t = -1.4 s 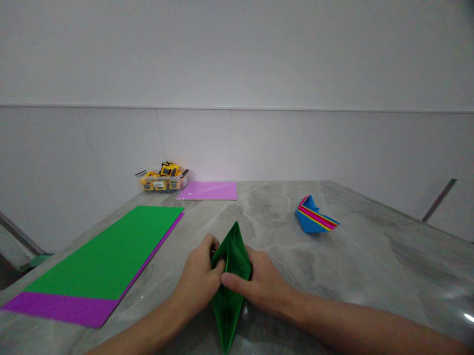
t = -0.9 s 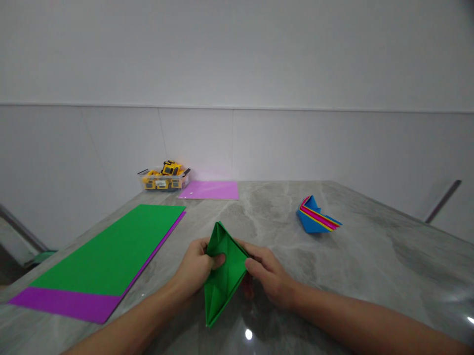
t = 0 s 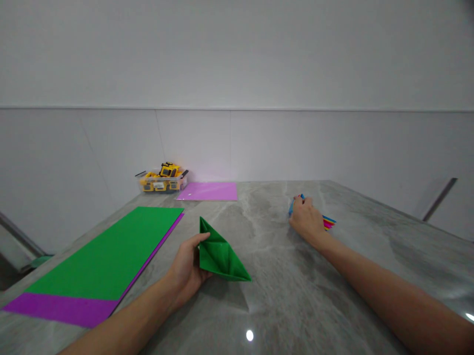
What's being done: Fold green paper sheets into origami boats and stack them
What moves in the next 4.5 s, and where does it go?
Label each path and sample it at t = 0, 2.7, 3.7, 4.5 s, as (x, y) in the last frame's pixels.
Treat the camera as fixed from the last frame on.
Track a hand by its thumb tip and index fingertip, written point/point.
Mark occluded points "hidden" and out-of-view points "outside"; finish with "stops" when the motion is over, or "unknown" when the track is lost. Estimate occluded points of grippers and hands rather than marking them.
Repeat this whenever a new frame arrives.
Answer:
green origami boat: (221, 257) (218, 273) (220, 273) (223, 279)
stack of multicolored origami boats: (314, 215) (247, 262) (248, 263) (245, 269)
left hand: (211, 237)/(218, 240) (224, 238)/(218, 241) (223, 237)/(218, 236) (221, 240)/(215, 233)
right hand: (297, 212)/(297, 204) (239, 252)/(257, 266) (240, 251)/(258, 269) (234, 264)/(254, 281)

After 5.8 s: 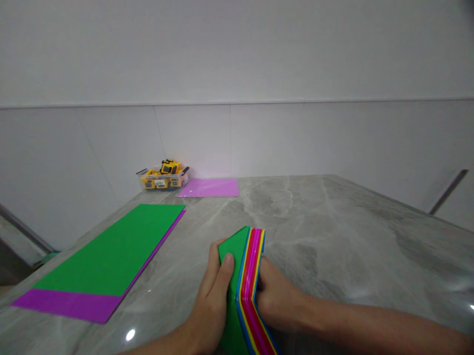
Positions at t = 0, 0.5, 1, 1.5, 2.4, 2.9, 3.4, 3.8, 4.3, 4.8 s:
green origami boat: (233, 286) (232, 268) (217, 255) (221, 236) (232, 244) (231, 243) (239, 239) (296, 202) (309, 213) (307, 211)
stack of multicolored origami boats: (250, 291) (251, 266) (236, 251) (230, 221) (235, 228) (240, 225) (244, 224) (313, 200) (313, 203) (307, 200)
left hand: (229, 252)/(231, 239) (238, 249)/(241, 237) (226, 236)/(234, 240) (203, 216)/(212, 216) (215, 225)/(218, 226) (202, 219)/(209, 215) (213, 230)/(211, 230) (198, 226)/(199, 224) (173, 231)/(163, 232) (166, 231)/(162, 228)
right hand: (237, 299)/(225, 288) (237, 253)/(230, 243) (247, 239)/(244, 254) (250, 231)/(252, 219) (250, 229)/(258, 207) (249, 239)/(246, 239) (253, 235)/(251, 234) (301, 198)/(304, 192) (268, 223)/(261, 218) (276, 220)/(274, 211)

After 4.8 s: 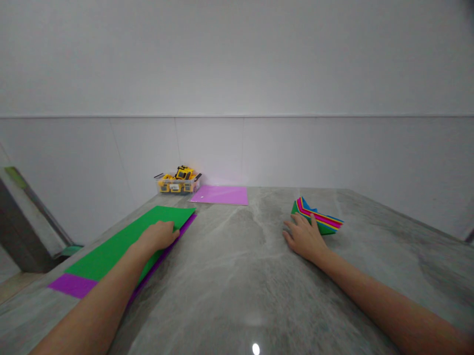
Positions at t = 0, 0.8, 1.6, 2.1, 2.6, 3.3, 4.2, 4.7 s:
green origami boat: (318, 225) (335, 226) stops
stack of multicolored origami boats: (318, 214) (336, 216) stops
green paper sheet: (136, 238) (136, 238) (136, 238) (135, 240) (168, 246) (263, 265) (249, 254) (249, 261)
right hand: (285, 231)/(284, 223) (291, 229)/(297, 229) (291, 230)/(297, 229) (291, 229)/(297, 229) (291, 230)/(295, 228) (277, 224)/(264, 230) (272, 236)/(265, 229) (271, 240)/(262, 233)

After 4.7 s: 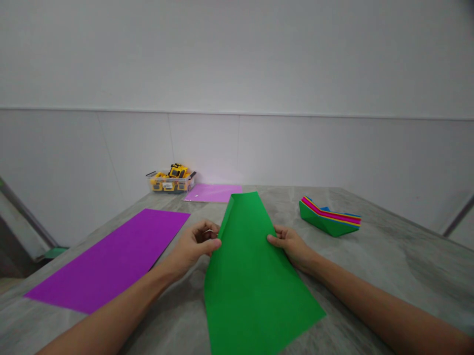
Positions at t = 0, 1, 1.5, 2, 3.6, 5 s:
green paper sheet: (248, 264) (232, 227) (274, 256) (247, 249) (265, 273) (277, 284)
left hand: (222, 242)/(217, 236) (194, 218)/(196, 220) (224, 261)/(250, 246) (243, 279)/(245, 244) (236, 270)/(236, 247) (239, 280)/(249, 266)
right hand: (267, 239)/(258, 232) (271, 231)/(272, 235) unknown

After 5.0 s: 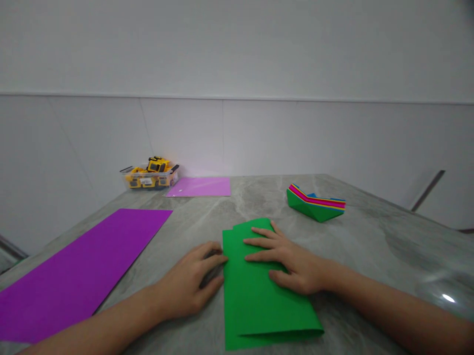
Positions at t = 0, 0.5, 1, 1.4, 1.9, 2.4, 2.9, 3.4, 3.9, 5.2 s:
green paper sheet: (261, 280) (261, 274) (260, 273) (260, 274) (260, 272) (257, 283) (257, 284) (257, 298) (256, 303) (252, 304)
left hand: (223, 279)/(234, 262) (220, 270)/(234, 256) (219, 271)/(234, 267) (218, 271)/(234, 268) (218, 270)/(233, 269) (214, 273)/(227, 269) (215, 258)/(223, 261) (212, 252)/(218, 255) (215, 255)/(220, 246) (209, 254)/(213, 240)
right hand: (271, 280)/(244, 261) (271, 275)/(246, 256) (266, 285)/(244, 252) (264, 289)/(242, 257) (259, 280)/(244, 252) (259, 280)/(242, 263) (259, 283)/(241, 265) (263, 303)/(239, 279) (263, 317)/(240, 293) outside/(227, 326)

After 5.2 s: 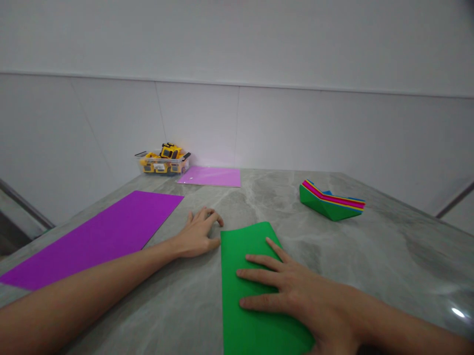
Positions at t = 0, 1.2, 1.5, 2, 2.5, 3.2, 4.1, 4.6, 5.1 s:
green paper sheet: (261, 291) (259, 273) (259, 274) (260, 274) (258, 281) (256, 279) (256, 276) stops
left hand: (218, 240)/(223, 227) (222, 269)/(228, 272) (211, 302)/(229, 312) (217, 304)/(235, 299) (221, 279)/(233, 244) (213, 261)/(218, 234) (214, 262)/(225, 233) (213, 262)/(224, 233) (214, 261)/(223, 227)
right hand: outside/(238, 308) (281, 344)/(239, 278) (284, 351)/(238, 285) (260, 259)/(259, 225) (258, 267)/(252, 231) (255, 265)/(251, 230) (255, 259)/(247, 242) outside/(230, 298) (269, 354)/(233, 298)

